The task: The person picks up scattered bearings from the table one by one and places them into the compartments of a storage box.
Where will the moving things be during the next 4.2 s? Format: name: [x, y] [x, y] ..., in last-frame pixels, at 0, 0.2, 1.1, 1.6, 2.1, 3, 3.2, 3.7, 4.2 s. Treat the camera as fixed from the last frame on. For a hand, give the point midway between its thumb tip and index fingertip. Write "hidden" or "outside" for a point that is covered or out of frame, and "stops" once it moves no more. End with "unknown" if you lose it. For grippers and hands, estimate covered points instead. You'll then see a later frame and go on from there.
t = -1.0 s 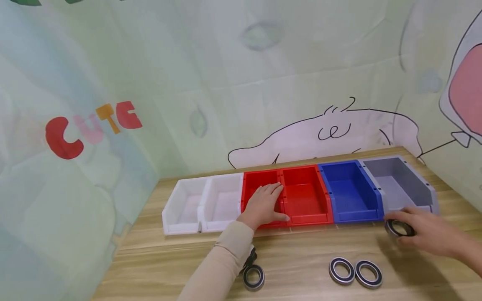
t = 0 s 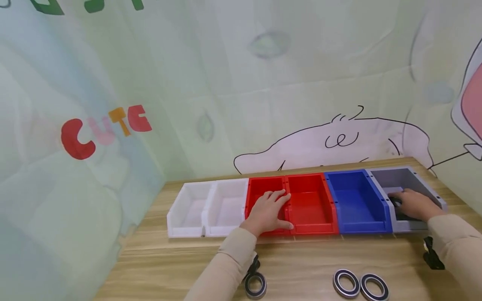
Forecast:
large steel bearing with black seal: [374, 288] [374, 288] [372, 287] [377, 283] [367, 227] [349, 205] stops
right hand: [381, 201] [381, 197] [349, 288] [355, 281] [345, 226] [334, 203] [334, 200] [329, 251] [322, 289]

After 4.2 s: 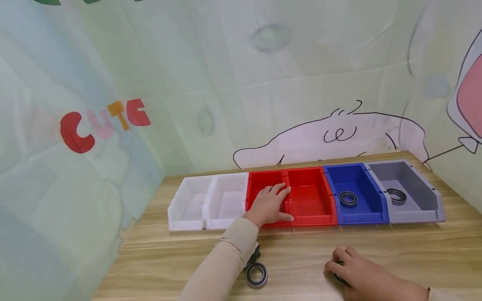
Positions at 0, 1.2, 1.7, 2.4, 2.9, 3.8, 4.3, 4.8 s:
large steel bearing with black seal: [342, 273] [305, 205] [303, 198] [305, 199] hidden hidden hidden hidden
left hand: [282, 203] [282, 203] [282, 203] [281, 203] [268, 222] [259, 279] [255, 277] [255, 272]
right hand: [322, 279] [290, 209] [289, 201] [288, 195] [278, 206] stops

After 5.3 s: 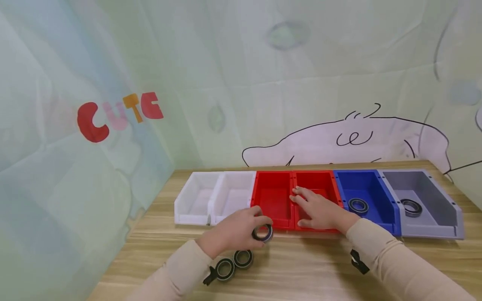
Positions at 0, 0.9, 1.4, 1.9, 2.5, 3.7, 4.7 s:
small steel bearing with black seal: [262, 232] [278, 203] stops
small steel bearing with black seal: [242, 258] [242, 258] [242, 258] [242, 258] [246, 258] [234, 228] [241, 200]
left hand: [260, 233] [271, 206] [271, 203] [253, 212] [245, 261] [232, 228] [236, 202]

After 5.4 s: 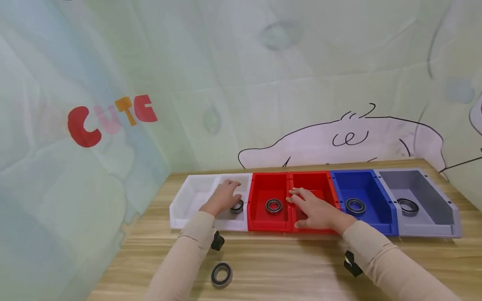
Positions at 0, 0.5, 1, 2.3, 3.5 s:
small steel bearing with black seal: [221, 275] [221, 275] [223, 276] [190, 234] hidden
left hand: [231, 190] [224, 221] [225, 278] [191, 233] unknown

